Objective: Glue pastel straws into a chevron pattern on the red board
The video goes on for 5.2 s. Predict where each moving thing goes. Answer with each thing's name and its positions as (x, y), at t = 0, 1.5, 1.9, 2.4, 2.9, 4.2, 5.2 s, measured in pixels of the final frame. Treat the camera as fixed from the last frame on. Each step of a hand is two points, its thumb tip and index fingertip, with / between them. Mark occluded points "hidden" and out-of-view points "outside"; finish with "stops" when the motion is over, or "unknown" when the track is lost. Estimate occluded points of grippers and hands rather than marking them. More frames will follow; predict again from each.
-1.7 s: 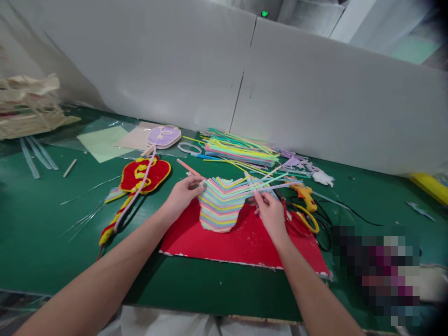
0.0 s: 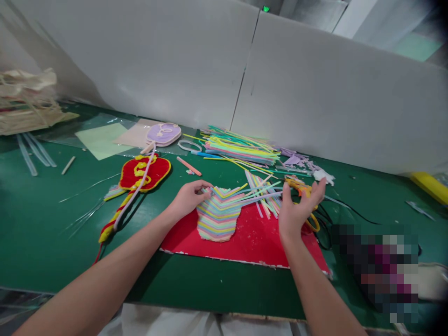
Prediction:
left hand: (214, 194)/(213, 190) (190, 180)/(197, 177) (201, 188)/(207, 185) (205, 192)/(206, 193) stops
right hand: (287, 186)/(326, 177) (241, 203)/(234, 195) (242, 202)/(234, 199) (241, 202)/(238, 203) (244, 197)/(241, 199) (241, 157)/(241, 156) (247, 159)/(247, 160)

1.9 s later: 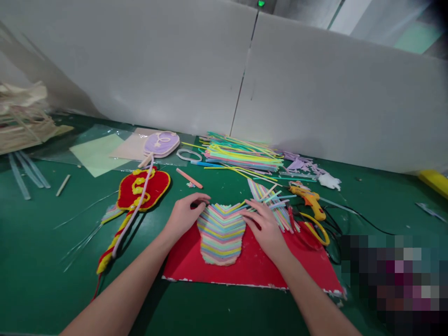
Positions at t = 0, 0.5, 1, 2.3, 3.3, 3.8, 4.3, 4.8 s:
right hand: (247, 217)/(239, 214) (247, 217)/(244, 218) (249, 212)/(246, 213) (243, 165)/(243, 163) (250, 167)/(250, 167) (248, 155)/(251, 151) (249, 157)/(253, 153) (253, 157)/(253, 157)

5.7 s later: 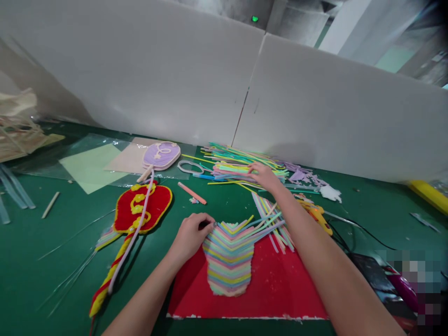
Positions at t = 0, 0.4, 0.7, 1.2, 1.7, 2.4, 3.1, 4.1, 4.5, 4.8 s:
long pink straw: hidden (280, 157) (282, 144) (277, 188) (265, 276) (265, 275) (253, 215) stops
long pink straw: hidden hidden hidden hidden hidden hidden hidden (258, 161) (251, 238) (264, 271)
left hand: (212, 225)/(215, 226) (212, 225)/(215, 226) (213, 225)/(215, 226) (215, 228)/(216, 229) (205, 263)/(208, 237) (234, 299)/(234, 262) (231, 290)/(233, 257) (230, 288)/(233, 258) (231, 290)/(233, 258) (226, 295)/(223, 260)
right hand: (247, 173)/(249, 175) (256, 155)/(259, 159) (258, 138)/(262, 143) (262, 179)/(259, 181) (261, 274)/(254, 273) (260, 273)/(253, 270) (254, 166)/(251, 167) (255, 163)/(252, 162) (266, 238)/(258, 236) (275, 279)/(268, 274)

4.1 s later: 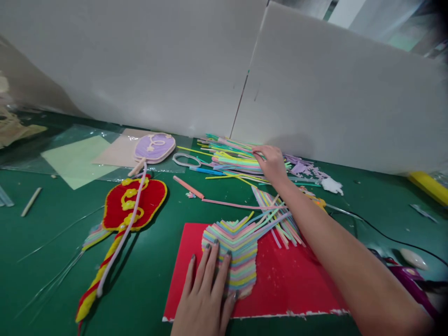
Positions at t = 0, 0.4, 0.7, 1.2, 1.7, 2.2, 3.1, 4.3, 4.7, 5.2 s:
long pink straw: (258, 152) (252, 233) (266, 267) (267, 278) (266, 273) (266, 275) (267, 275) (262, 265) stops
left hand: (230, 285)/(232, 254) (231, 287)/(233, 254) (226, 293)/(222, 257) (236, 293)/(228, 253) (229, 288)/(226, 252) (230, 285)/(225, 251) (230, 283)/(222, 251) (229, 283)/(225, 250) (228, 283)/(225, 249) (228, 283)/(217, 248)
right hand: (255, 154)/(251, 153) (268, 233)/(259, 231) (277, 275)/(270, 270) (276, 285)/(270, 282) (276, 276)/(265, 271) (277, 280)/(266, 273) (281, 281)/(269, 274) (246, 262)/(241, 260) (250, 259)/(247, 258) (245, 262)/(241, 262)

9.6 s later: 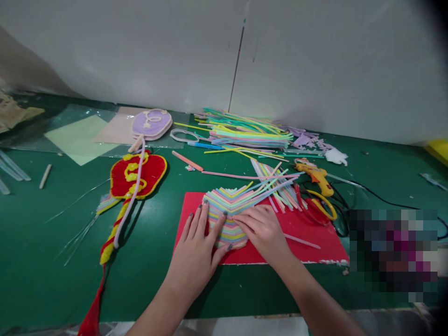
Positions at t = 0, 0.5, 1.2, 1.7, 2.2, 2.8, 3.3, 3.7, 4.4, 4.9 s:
long pink straw: (258, 225) (259, 206) (254, 210) (255, 209) (254, 209) (254, 207) (254, 207) (254, 206) (252, 203) (252, 203)
left hand: (226, 242)/(226, 215) (226, 242)/(226, 215) (224, 243)/(230, 217) (225, 242)/(230, 216) (222, 240)/(225, 213) (217, 237)/(222, 213) (222, 237)/(222, 210) (230, 243)/(231, 215) (231, 244)/(234, 217) unknown
right hand: (239, 221)/(233, 220) (235, 216)/(233, 220) (263, 227)/(250, 215) (258, 225)/(248, 212) (255, 227)/(245, 212) (252, 230)/(243, 211) (252, 229)/(243, 211) (266, 219)/(257, 205) (278, 199)/(265, 196) (266, 218)/(251, 207)

